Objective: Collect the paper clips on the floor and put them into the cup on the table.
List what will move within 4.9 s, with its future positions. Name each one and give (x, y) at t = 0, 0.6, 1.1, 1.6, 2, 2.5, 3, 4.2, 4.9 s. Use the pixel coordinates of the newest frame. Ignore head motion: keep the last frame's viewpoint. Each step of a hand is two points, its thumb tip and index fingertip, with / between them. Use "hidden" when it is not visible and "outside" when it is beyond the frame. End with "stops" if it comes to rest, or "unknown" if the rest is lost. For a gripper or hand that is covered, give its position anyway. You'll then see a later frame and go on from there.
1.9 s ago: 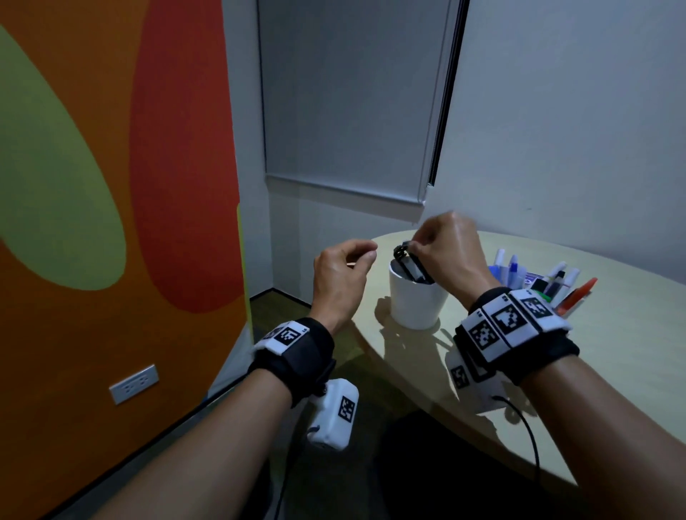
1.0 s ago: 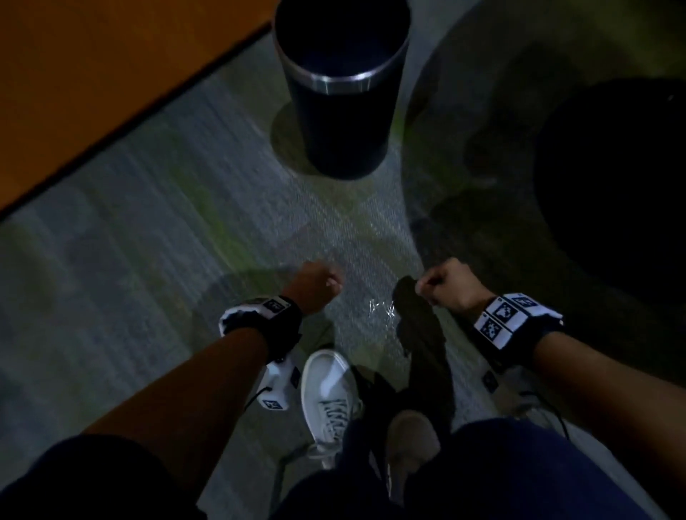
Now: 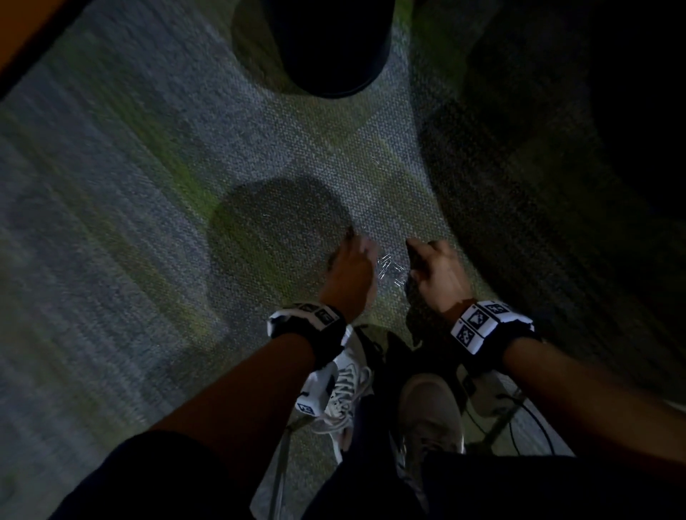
bunch of silver paper clips: (396, 274) (396, 274) (403, 268) (412, 270) (407, 267) (396, 269) (390, 267) (391, 271) (398, 268)
left hand: (370, 276)/(372, 257) (383, 288)/(391, 268) (389, 284)/(398, 256) (387, 271)/(386, 273) (388, 266)/(390, 267) (364, 261)/(367, 260) (365, 267)/(364, 264) (372, 274)/(373, 273) (370, 278)/(370, 274)
right hand: (418, 273)/(412, 239) (404, 285)/(411, 278) (408, 278)/(404, 267) (406, 277)/(402, 271) (406, 272)/(407, 268) (398, 273)/(398, 270) (398, 280)/(388, 257) (398, 280)/(390, 269) (398, 271)/(398, 258)

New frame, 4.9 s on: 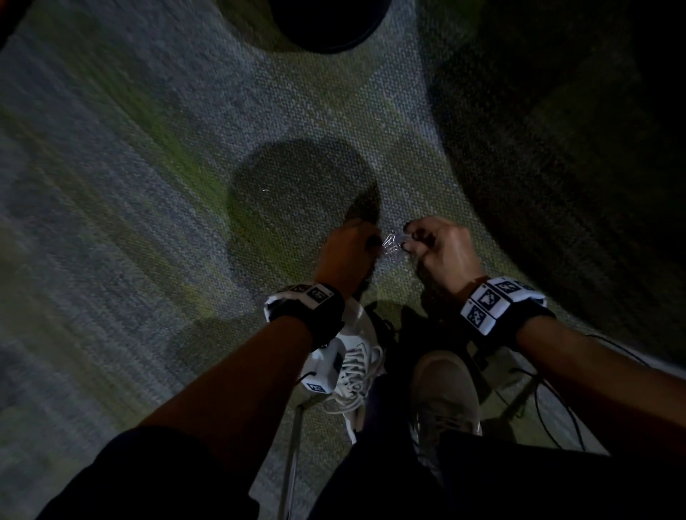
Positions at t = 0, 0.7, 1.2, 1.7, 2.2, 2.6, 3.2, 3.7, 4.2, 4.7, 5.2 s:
bunch of silver paper clips: (406, 240) (390, 243) (421, 225) (407, 232) (410, 231) (420, 226) (416, 232) stops
left hand: (378, 254)/(378, 249) (387, 251)/(382, 253) (364, 227)/(371, 230) (393, 250)/(387, 248) (384, 239)/(384, 239) (347, 215)/(348, 222) (384, 247)/(378, 253) (377, 243)/(374, 248) (388, 251)/(382, 231) (387, 244)/(384, 243) (389, 242)/(371, 237)
right hand: (408, 244)/(408, 231) (400, 243)/(395, 240) (435, 223)/(425, 227) (420, 232)/(413, 235) (425, 227)/(414, 234) (439, 232)/(426, 239) (430, 233)/(421, 237) (433, 234)/(421, 238) (430, 231)/(422, 235) (433, 231)/(423, 234) (438, 233)/(423, 235)

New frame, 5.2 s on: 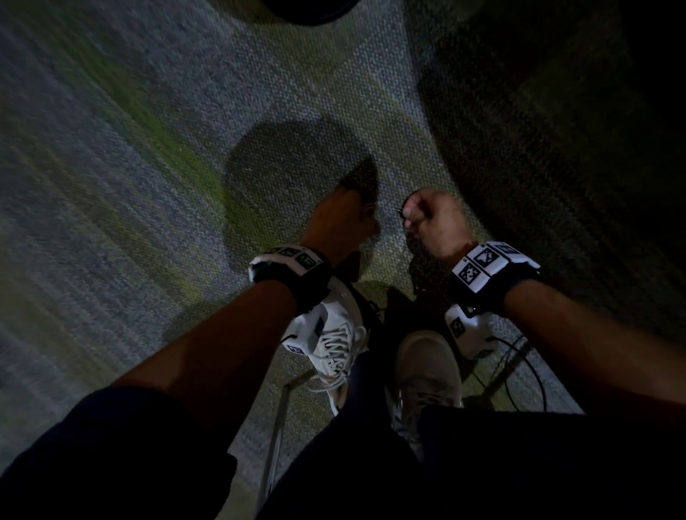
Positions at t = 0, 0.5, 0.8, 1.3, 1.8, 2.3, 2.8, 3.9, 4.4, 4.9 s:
bunch of silver paper clips: (403, 214) (377, 212) (367, 211) (368, 211) (369, 211) (373, 211) (370, 204) hidden hidden hidden
left hand: (374, 223)/(356, 218) (361, 224)/(350, 220) (356, 227)/(355, 231) (364, 235)/(361, 238) (367, 230)/(363, 230) (367, 232)/(365, 233) (351, 216)/(350, 187) unknown
right hand: (423, 213)/(408, 216) (398, 223)/(384, 223) (384, 219)/(368, 209) (385, 215)/(373, 204) (385, 220)/(375, 207) (380, 214)/(374, 201) (385, 209)/(380, 205) unknown

